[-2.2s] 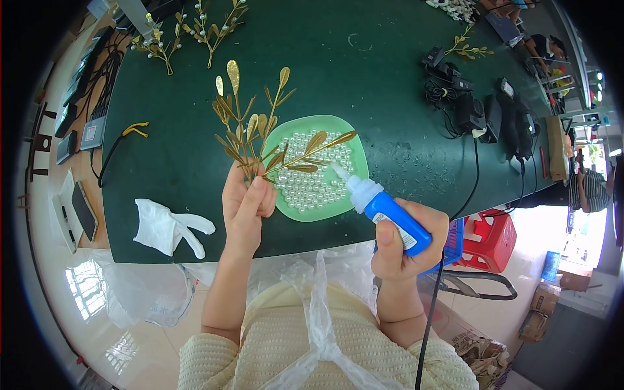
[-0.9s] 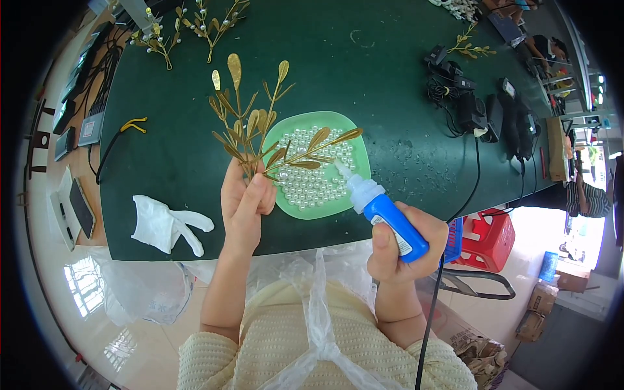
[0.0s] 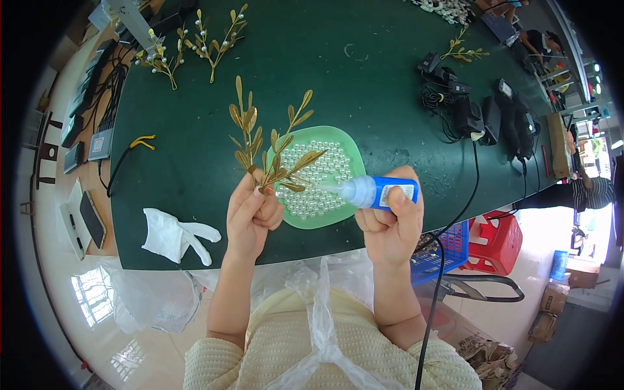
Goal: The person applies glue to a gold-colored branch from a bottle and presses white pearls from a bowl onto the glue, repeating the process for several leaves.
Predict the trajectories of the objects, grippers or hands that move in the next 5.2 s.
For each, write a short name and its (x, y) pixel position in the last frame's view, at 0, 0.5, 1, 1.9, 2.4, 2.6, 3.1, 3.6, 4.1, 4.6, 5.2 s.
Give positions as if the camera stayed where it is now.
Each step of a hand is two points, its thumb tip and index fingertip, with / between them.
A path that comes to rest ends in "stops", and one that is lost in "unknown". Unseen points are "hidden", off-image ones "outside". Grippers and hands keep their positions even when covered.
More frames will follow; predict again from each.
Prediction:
gold leafy branch: (267, 156) (267, 156) (268, 156) (249, 148) (252, 145) (253, 146) (258, 146) (259, 147) (260, 147) hidden hidden
blue glue bottle: (374, 192) (371, 190) (383, 179) (400, 163) (412, 159) (417, 154) stops
white pearl: hidden hidden hidden hidden hidden hidden hidden hidden (346, 179) (349, 172) (365, 162)

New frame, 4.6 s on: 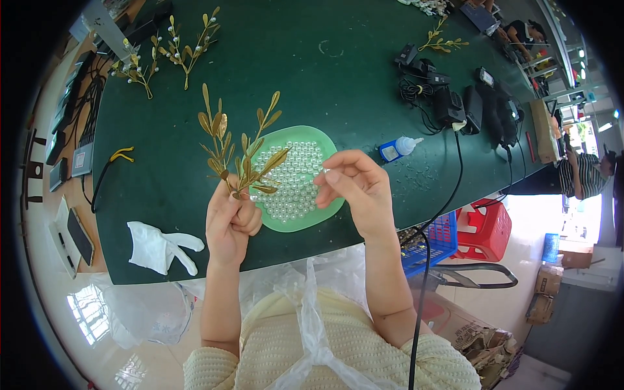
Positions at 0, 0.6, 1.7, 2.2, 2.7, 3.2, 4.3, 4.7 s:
white pearl: (327, 172) (342, 160) (316, 188) (314, 188) (314, 188) (314, 189) (300, 190) (300, 190)
right hand: (330, 177)/(327, 166) (354, 164)/(340, 156) (319, 197)/(318, 182) (315, 200)/(318, 178) (312, 202)/(316, 179) (312, 202)/(316, 179) (304, 201)/(312, 183) (304, 201)/(312, 183)

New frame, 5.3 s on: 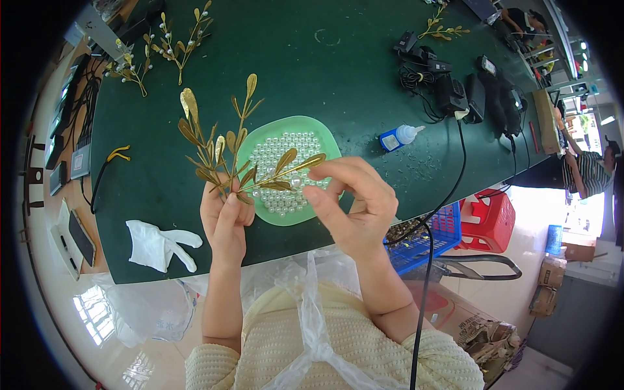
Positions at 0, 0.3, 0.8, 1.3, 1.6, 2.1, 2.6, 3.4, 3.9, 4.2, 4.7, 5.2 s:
gold leafy branch: (230, 156) (231, 155) (234, 155) (232, 152) (224, 155) (224, 151) (237, 152) (244, 164) (252, 167) (255, 167) (259, 165) (260, 166)
blue glue bottle: (398, 138) (398, 138) (400, 138) (425, 153) (412, 179) (381, 202) (378, 196) (355, 225) (349, 234) (347, 234) (345, 237) (343, 239)
left hand: (230, 196)/(235, 187) (231, 193)/(235, 182) (234, 193)/(238, 187) (239, 185)/(239, 178) (223, 196)/(235, 184) (223, 197)/(232, 186) (229, 198)/(245, 189) (247, 213)/(236, 193) (251, 214)/(242, 198) stops
right hand: (312, 191)/(320, 174) (405, 168)/(428, 147) (384, 144)/(411, 127) (418, 148)/(416, 140) (397, 188)/(415, 162) (385, 223)/(387, 196) (399, 198)/(380, 194) (358, 240)/(371, 214) (338, 246)/(362, 224) (335, 246)/(360, 225) (332, 250)/(359, 227) (331, 251)/(360, 230)

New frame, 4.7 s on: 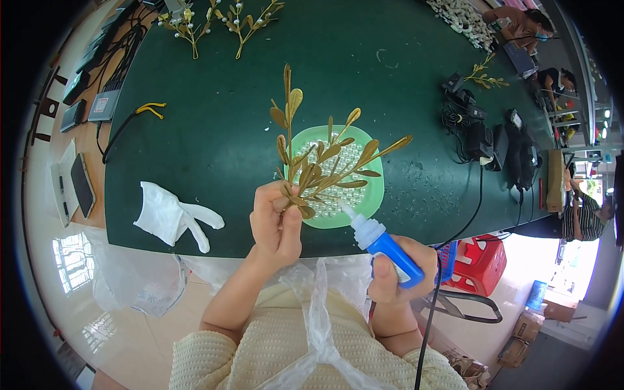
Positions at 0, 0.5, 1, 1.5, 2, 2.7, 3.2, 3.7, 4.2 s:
gold leafy branch: (312, 164) (313, 165) (315, 166) (316, 166) (317, 166) (314, 165) (313, 162) (313, 163) (291, 155)
blue glue bottle: (385, 250) (383, 252) (382, 252) (379, 252) (376, 251) (375, 250) (395, 231) (395, 228) (441, 178)
left hand: (292, 206)/(289, 192) (294, 205)/(288, 191) (296, 206)/(289, 191) (296, 207)/(288, 191) (295, 206)/(288, 190) (295, 206)/(287, 191) (290, 202)/(289, 189) (289, 201)/(289, 190) (283, 198)/(280, 182)
right hand: (369, 260)/(397, 243) (369, 261)/(398, 246) (371, 263)/(400, 246) (367, 263)/(399, 249) (360, 258)/(392, 248) (356, 259)/(387, 246) (397, 242)/(403, 229) (407, 232)/(405, 225) (442, 188)/(434, 174)

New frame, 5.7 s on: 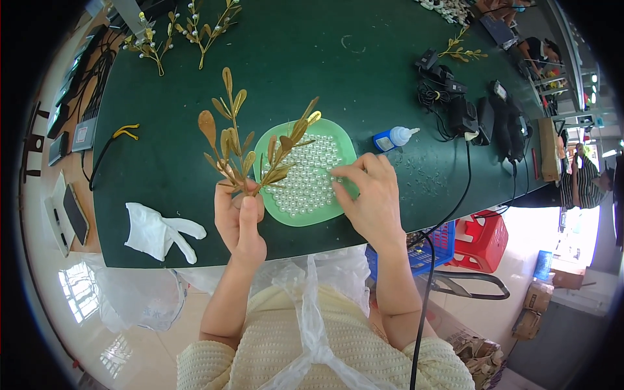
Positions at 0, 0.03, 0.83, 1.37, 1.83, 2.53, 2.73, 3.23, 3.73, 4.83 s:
gold leafy branch: (249, 151) (250, 151) (253, 152) (268, 157) (276, 160) (285, 162) (286, 163) (289, 164) (291, 167) (263, 163)
white pearl: hidden hidden (342, 178) (342, 188) (332, 193) (315, 197) (315, 198) (315, 198) (311, 199) (296, 196)
left hand: (248, 199)/(249, 183) (249, 199)/(249, 184) (252, 197)/(252, 184) (260, 201)/(258, 188) (262, 202)/(261, 191) (267, 204)/(265, 194) (267, 205)/(265, 195) (269, 206)/(263, 194) (271, 207)/(263, 193) (260, 205)/(256, 191)
right hand: (344, 184)/(343, 175) (343, 185)/(342, 175) (347, 187)/(345, 173) (344, 195)/(338, 179) (334, 199)/(336, 184) (314, 208)/(319, 188) (313, 209)/(318, 189) (315, 208)/(320, 190) (312, 209)/(317, 190) (302, 205)/(310, 189)

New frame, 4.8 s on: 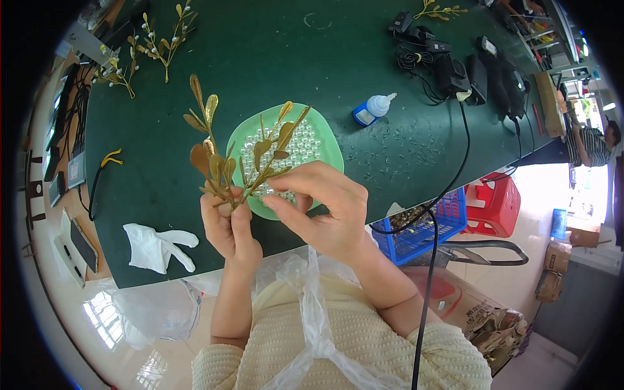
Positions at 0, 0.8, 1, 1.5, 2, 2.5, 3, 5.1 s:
gold leafy branch: (235, 163) (234, 162) (234, 163) (233, 163) (223, 153) (229, 151) (237, 157) hidden
blue glue bottle: (371, 110) (371, 110) (371, 110) (371, 110) (373, 109) (403, 118) (374, 189) (384, 187)
left hand: (238, 206)/(234, 192) (239, 205)/(229, 189) (238, 205)/(227, 188) (235, 205)/(231, 191) (226, 201)/(226, 184) stops

